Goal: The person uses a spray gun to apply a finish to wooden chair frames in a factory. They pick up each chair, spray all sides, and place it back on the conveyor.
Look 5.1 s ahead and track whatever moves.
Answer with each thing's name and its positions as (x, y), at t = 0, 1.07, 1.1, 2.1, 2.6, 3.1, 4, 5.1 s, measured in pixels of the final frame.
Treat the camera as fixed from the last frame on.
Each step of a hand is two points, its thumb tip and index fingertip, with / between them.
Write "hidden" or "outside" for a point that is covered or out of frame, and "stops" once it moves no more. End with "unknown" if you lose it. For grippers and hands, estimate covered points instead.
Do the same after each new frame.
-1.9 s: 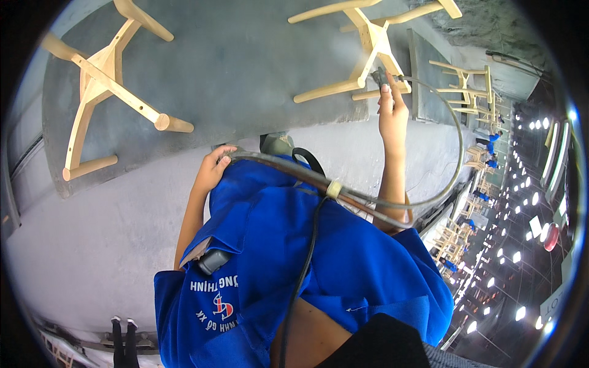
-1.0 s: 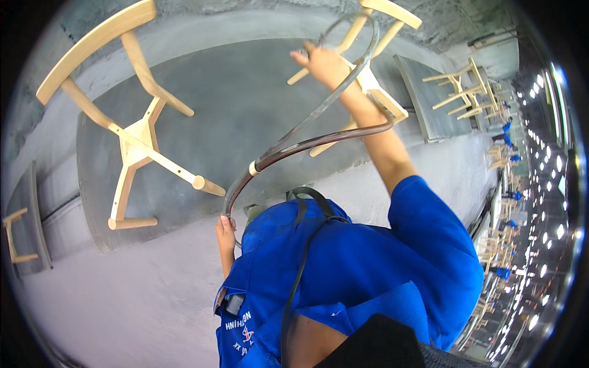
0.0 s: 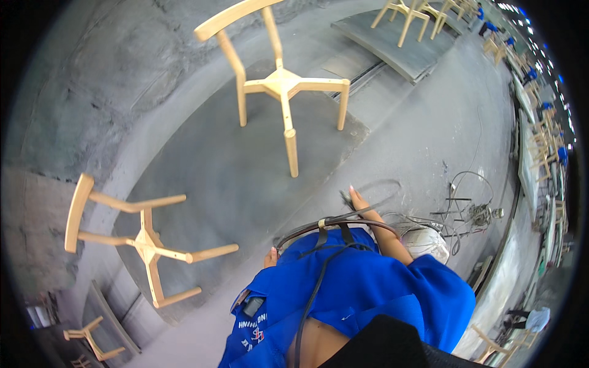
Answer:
metal spray gun: (349, 200) (394, 144) (392, 133) (429, 119) (453, 127) (466, 97) (481, 79) (464, 48)
spray gun hose bundle: (322, 224) (427, 193) (426, 185) (448, 146) (451, 151) (454, 107) (481, 89) (469, 55)
left hand: (272, 246)/(277, 253) (355, 172)/(347, 181) (351, 163)/(347, 173) (404, 107)/(401, 117) (423, 97)/(417, 99) (430, 59)/(428, 61) (444, 49)/(438, 47) outside
right hand: (350, 189)/(347, 193) (392, 145)/(388, 151) (389, 130)/(385, 137) (427, 118)/(425, 121) (454, 126)/(450, 129) (466, 95)/(462, 98) (482, 79)/(478, 80) (468, 48)/(464, 52)

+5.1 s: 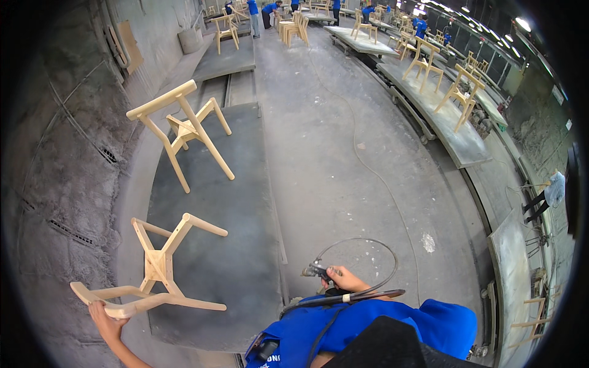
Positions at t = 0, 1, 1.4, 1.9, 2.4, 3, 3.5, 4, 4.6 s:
metal spray gun: (318, 272) (286, 214) (285, 212) (238, 187) (289, 210) (274, 266) (240, 282) (242, 280) (241, 271)
spray gun hose bundle: (346, 298) (311, 268) (314, 265) (296, 246) (319, 261) (319, 286) (293, 316) (292, 317) (301, 313)
light wooden chair frame: (158, 267) (209, 257) (217, 262) (201, 258) (196, 266) (197, 282) (169, 295) (165, 288) (164, 279)
left hand: (124, 319)/(104, 308) (234, 284)/(199, 254) (254, 317)/(227, 324) (121, 292)/(117, 314) (116, 307)/(100, 322) (275, 299)/(272, 304) (241, 303)/(235, 310) (232, 302)/(225, 309) (229, 302)/(221, 307)
right hand: (328, 269)/(324, 281) (292, 210)/(285, 209) (288, 202)/(283, 208) (245, 175)/(236, 193) (294, 201)/(291, 215) (273, 259)/(275, 266) (240, 276)/(241, 283) (246, 272)/(242, 283) (248, 263)/(240, 276)

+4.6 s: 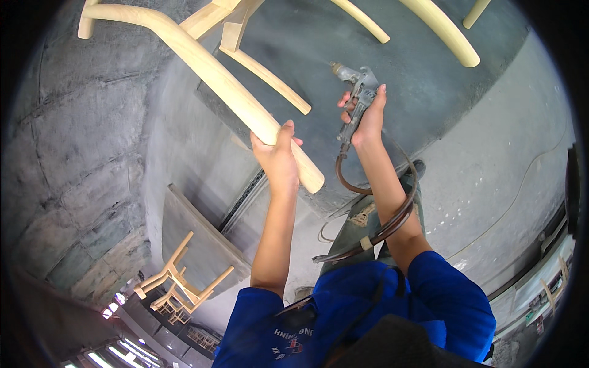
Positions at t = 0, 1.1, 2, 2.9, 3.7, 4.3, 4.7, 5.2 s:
metal spray gun: (363, 85) (383, 112) (414, 126) (420, 125) (390, 119) (366, 94) (435, 113) hidden
spray gun hose bundle: (366, 243) (377, 240) (396, 245) (402, 243) (412, 242) (401, 224) (396, 281) (362, 352)
light wooden chair frame: (225, 15) (233, 18) (237, 27) (243, 17) (250, 3) outside outside (272, 16)
left hand: (290, 121)/(269, 115) (304, 132)/(281, 125) (324, 152)/(299, 143) (328, 157)/(302, 150) (308, 144)/(286, 137) (297, 135)/(275, 128) (301, 138)/(284, 134) (353, 178)/(329, 170)
right hand: (387, 86)/(353, 89) (374, 117)/(376, 124) (413, 130)/(405, 138) (421, 128)/(412, 134) (402, 139)/(379, 131) (366, 107)/(361, 100) (457, 154)/(419, 116) unknown

